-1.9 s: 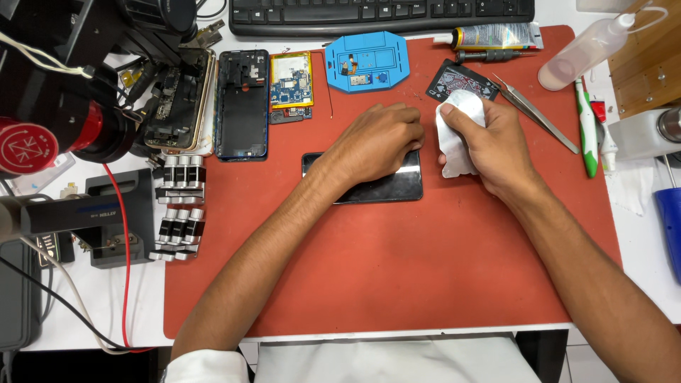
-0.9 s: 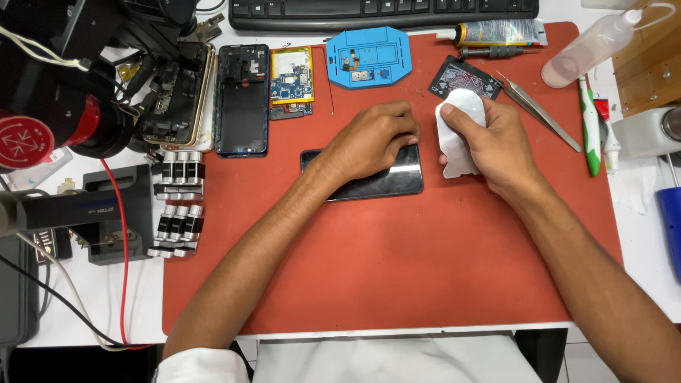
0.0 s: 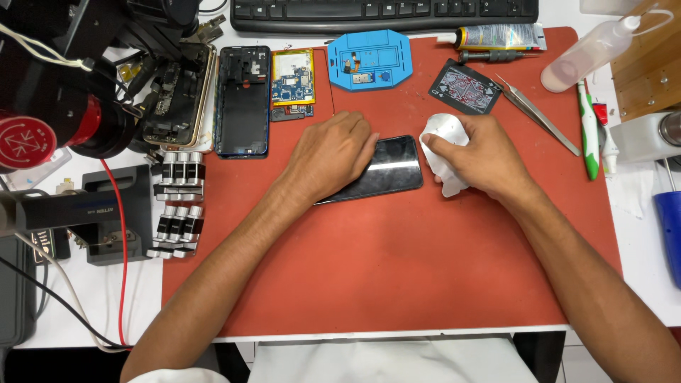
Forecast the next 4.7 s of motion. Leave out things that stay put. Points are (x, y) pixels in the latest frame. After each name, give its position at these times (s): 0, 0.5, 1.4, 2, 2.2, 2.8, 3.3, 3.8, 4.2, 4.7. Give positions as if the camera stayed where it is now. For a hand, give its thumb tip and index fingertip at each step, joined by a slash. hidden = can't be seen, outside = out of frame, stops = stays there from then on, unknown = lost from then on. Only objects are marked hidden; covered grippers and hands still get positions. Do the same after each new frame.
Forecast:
flat metal pry tool: (446, 154) (442, 157) (439, 165) (443, 158) (441, 159) (439, 160) (437, 168) (442, 178) (454, 175) (444, 166)
left hand: (375, 138)/(360, 143) (399, 206)/(386, 142) (403, 198)/(386, 146) stops
right hand: (427, 142)/(431, 151) (424, 145)/(424, 148) (414, 158)/(420, 158) (416, 151)/(421, 157) (414, 151)/(421, 155) (416, 149)/(424, 144) (414, 163)/(420, 170) (417, 172)/(427, 187) (441, 163)/(434, 180) (425, 149)/(431, 171)

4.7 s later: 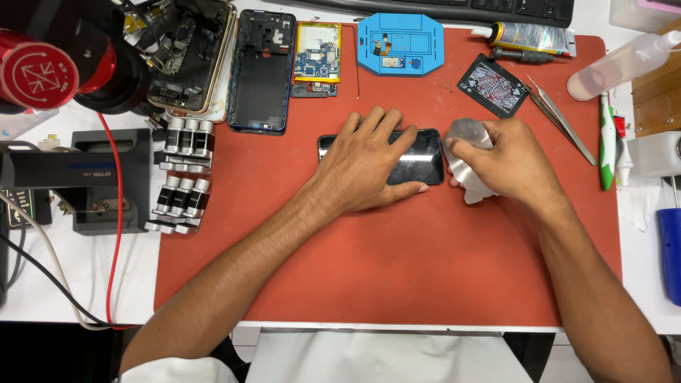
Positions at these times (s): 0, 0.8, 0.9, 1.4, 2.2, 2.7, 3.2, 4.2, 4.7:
flat metal pry tool: (470, 161) (460, 156) (459, 154) (458, 152) (459, 151) (461, 163) (461, 155) (461, 165) (474, 176)
right hand: (452, 142)/(456, 164) (442, 141)/(448, 152) (441, 137)/(446, 151) (439, 132)/(447, 132) (439, 136)/(447, 139) (439, 153)/(443, 156) (441, 141)/(446, 140) (443, 153)/(450, 165) (455, 158)/(457, 184)

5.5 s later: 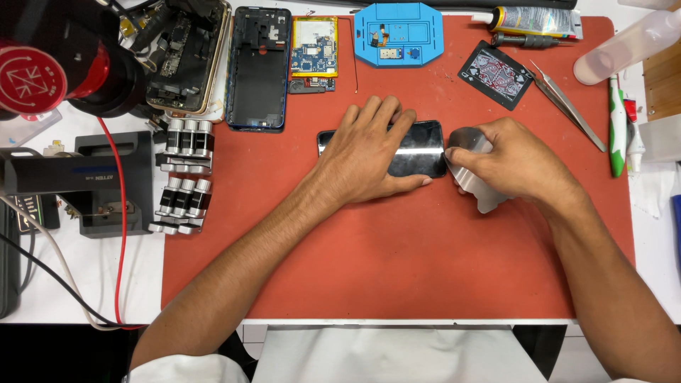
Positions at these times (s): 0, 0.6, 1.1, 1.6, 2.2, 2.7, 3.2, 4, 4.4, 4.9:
flat metal pry tool: (475, 170) (469, 170) (469, 178) (466, 182) (468, 178) (478, 175) stops
right hand: (453, 153)/(471, 172) (456, 155)/(465, 182) (456, 163)/(467, 190) (454, 168)/(463, 200) (458, 159)/(461, 191) (458, 153)/(460, 179) (452, 163)/(471, 190) (451, 160)/(464, 185) (454, 165)/(461, 182) (454, 163)/(464, 190)

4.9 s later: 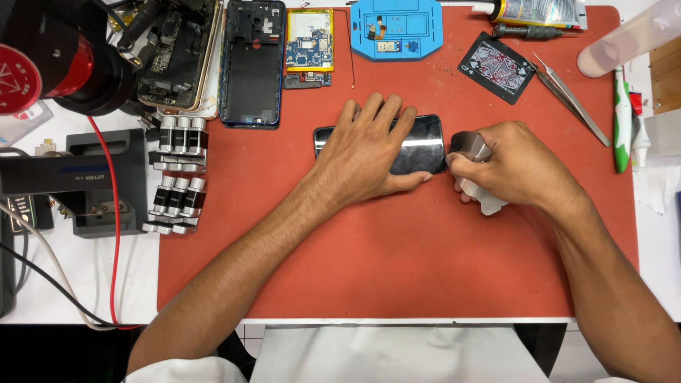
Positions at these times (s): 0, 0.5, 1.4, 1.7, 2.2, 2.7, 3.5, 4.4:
flat metal pry tool: (476, 172) (473, 173) (472, 150) (478, 175) (475, 178) (485, 147) (465, 158) (472, 153)
left hand: (428, 175)/(405, 117) (428, 174)/(407, 115) (428, 176)/(406, 116) (429, 174)/(405, 116) (428, 176)/(405, 117) (429, 176)/(405, 116) (395, 176)/(402, 118) (394, 152)/(399, 119)
right hand: (453, 160)/(463, 188) (454, 161)/(463, 184) (465, 124)/(470, 159) (450, 158)/(460, 187) (455, 165)/(461, 190) (470, 124)/(464, 150) (457, 169)/(460, 166) (461, 162)/(463, 162)

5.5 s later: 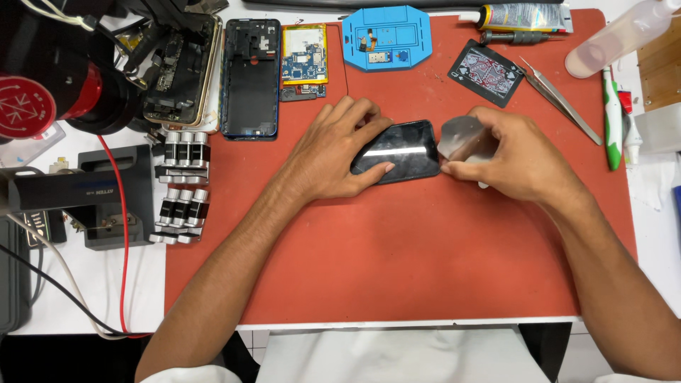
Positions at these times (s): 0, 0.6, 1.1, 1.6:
right hand: (452, 163)/(461, 142) (443, 164)/(463, 145) (441, 176)/(458, 150) (450, 173)/(462, 152)

